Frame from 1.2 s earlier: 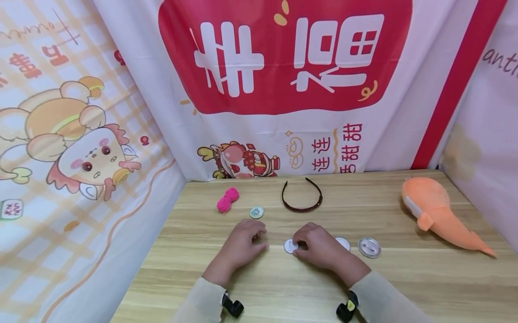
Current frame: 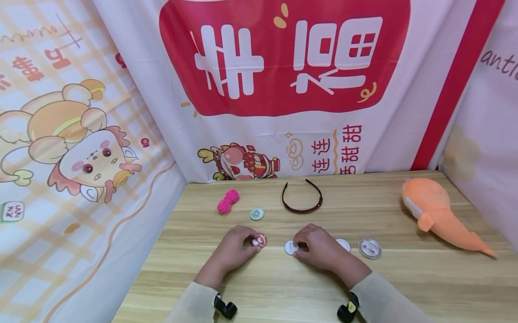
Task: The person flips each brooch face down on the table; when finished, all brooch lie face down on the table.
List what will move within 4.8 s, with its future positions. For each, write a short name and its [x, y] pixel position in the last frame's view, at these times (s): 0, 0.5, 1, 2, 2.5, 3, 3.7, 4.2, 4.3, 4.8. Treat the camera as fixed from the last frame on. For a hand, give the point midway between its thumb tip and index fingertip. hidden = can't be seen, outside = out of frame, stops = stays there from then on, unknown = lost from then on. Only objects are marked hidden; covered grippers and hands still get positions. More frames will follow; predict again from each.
red patterned round brooch: [260, 240] [266, 245] [268, 245] [266, 243] [267, 242] [268, 243] [268, 246] stops
left hand: [256, 242] [263, 247] [264, 248] [262, 243] [261, 237] [264, 244] [263, 247] [260, 241] [257, 231] [254, 215]
right hand: [290, 250] [289, 250] [280, 248] [264, 243] [264, 239] [266, 243] [266, 249] stops

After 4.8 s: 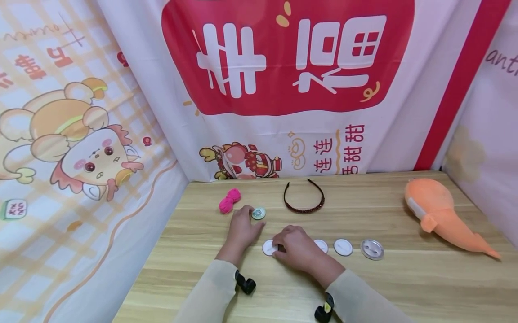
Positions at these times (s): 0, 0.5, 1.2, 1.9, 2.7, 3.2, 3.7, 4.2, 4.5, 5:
green patterned round brooch: [258, 214] [260, 215] [252, 230] [247, 243] [248, 244] [247, 245] [247, 238] [248, 241] [249, 243] [248, 246]
left hand: [255, 215] [255, 214] [248, 230] [244, 245] [244, 245] [244, 246] [241, 236] [241, 236] [244, 241] [244, 245]
right hand: [268, 249] [269, 250] [269, 249] [268, 249] [249, 244] [245, 247] [247, 235] [247, 239] [248, 243] [246, 245]

